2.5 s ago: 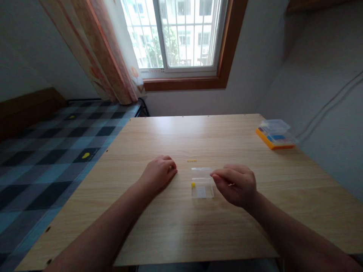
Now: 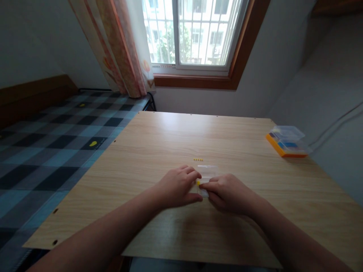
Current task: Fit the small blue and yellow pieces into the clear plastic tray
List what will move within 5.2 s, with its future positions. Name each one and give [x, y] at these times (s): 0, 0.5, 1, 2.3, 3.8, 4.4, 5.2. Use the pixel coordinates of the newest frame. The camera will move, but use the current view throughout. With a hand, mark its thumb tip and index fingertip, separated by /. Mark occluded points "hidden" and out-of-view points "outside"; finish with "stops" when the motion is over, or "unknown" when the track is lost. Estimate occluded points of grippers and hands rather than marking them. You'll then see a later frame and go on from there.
small yellow piece: [195, 160] [195, 160] [195, 160] [195, 160] [195, 159] [185, 156] hidden
left hand: [200, 200]/[200, 181] [201, 199]/[200, 181] [201, 199]/[200, 182] [198, 201]/[199, 192] [188, 164]/[195, 158] [184, 155]/[184, 157] [202, 186]/[203, 192]
right hand: [209, 194]/[204, 194] [209, 193]/[203, 194] [208, 192]/[202, 194] [208, 188]/[204, 191] [221, 173]/[211, 171] [230, 166]/[220, 164] [228, 169]/[219, 168]

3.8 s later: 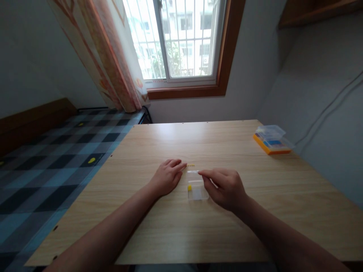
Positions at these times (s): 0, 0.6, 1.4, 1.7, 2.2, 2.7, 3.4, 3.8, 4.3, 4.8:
small yellow piece: [187, 165] [178, 163] hidden hidden hidden hidden hidden hidden hidden hidden
left hand: [181, 171]/[188, 165] [177, 163]/[178, 165] [195, 191]/[196, 196] [195, 192]/[198, 196] [185, 192]/[190, 187] [189, 200]/[193, 184] stops
right hand: [205, 177]/[198, 176] [213, 169]/[206, 169] [211, 172]/[204, 172] [211, 175]/[204, 173] [206, 191]/[199, 193] [207, 195]/[200, 198] [202, 192]/[196, 193] [201, 191]/[196, 193] [201, 192]/[195, 193] [205, 193]/[198, 195]

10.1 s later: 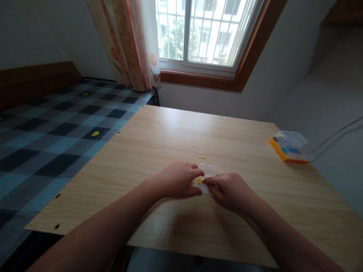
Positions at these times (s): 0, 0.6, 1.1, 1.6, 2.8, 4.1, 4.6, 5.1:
left hand: [199, 191]/[202, 180] [199, 191]/[202, 180] [201, 193]/[202, 185] [194, 159]/[201, 156] [203, 185]/[204, 189] [195, 190]/[202, 180] stops
right hand: [211, 187]/[206, 190] [211, 187]/[205, 190] [225, 173]/[217, 170] [236, 159]/[229, 156] [235, 171]/[224, 169] [211, 185]/[203, 185] [209, 186]/[201, 185] [211, 185]/[204, 188]

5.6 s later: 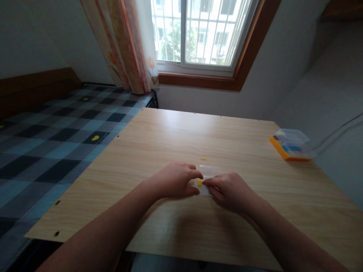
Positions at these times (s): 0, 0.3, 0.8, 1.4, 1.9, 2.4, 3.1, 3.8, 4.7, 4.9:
clear plastic tray with hinged lid: [207, 181] [207, 181] [208, 180] [215, 182] [215, 182] [215, 182] [210, 182] stops
small yellow piece: [201, 159] [201, 159] [201, 159] [189, 161] hidden hidden hidden hidden hidden hidden
left hand: [196, 192]/[201, 182] [195, 192]/[202, 184] [191, 162]/[199, 156] [187, 160]/[187, 164] [203, 186]/[200, 191] [200, 186]/[200, 191] [196, 189]/[203, 181] [199, 196]/[203, 179] stops
right hand: [211, 187]/[204, 188] [210, 187]/[204, 188] [211, 186]/[207, 190] [223, 175]/[214, 174] [227, 175]/[218, 174] [224, 178]/[216, 179] [219, 191]/[209, 193] [211, 188]/[204, 190] stops

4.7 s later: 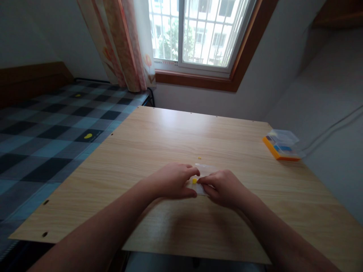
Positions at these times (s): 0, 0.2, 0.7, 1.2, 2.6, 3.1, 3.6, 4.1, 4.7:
small yellow piece: [199, 159] [199, 159] [199, 159] [198, 157] [184, 162] hidden hidden hidden hidden
left hand: [194, 195]/[198, 180] [193, 195]/[198, 180] [180, 185]/[175, 187] [189, 164]/[199, 157] [181, 162]/[181, 164] [196, 187]/[195, 192] [195, 189]/[199, 190] [193, 194]/[200, 178] [194, 193]/[200, 180]
right hand: [205, 186]/[199, 189] [205, 186]/[198, 188] [206, 186]/[200, 189] [216, 184]/[209, 187] [233, 167]/[226, 167] [225, 175]/[216, 175] [220, 177]/[212, 176] [213, 192]/[204, 196] [206, 187]/[200, 191]

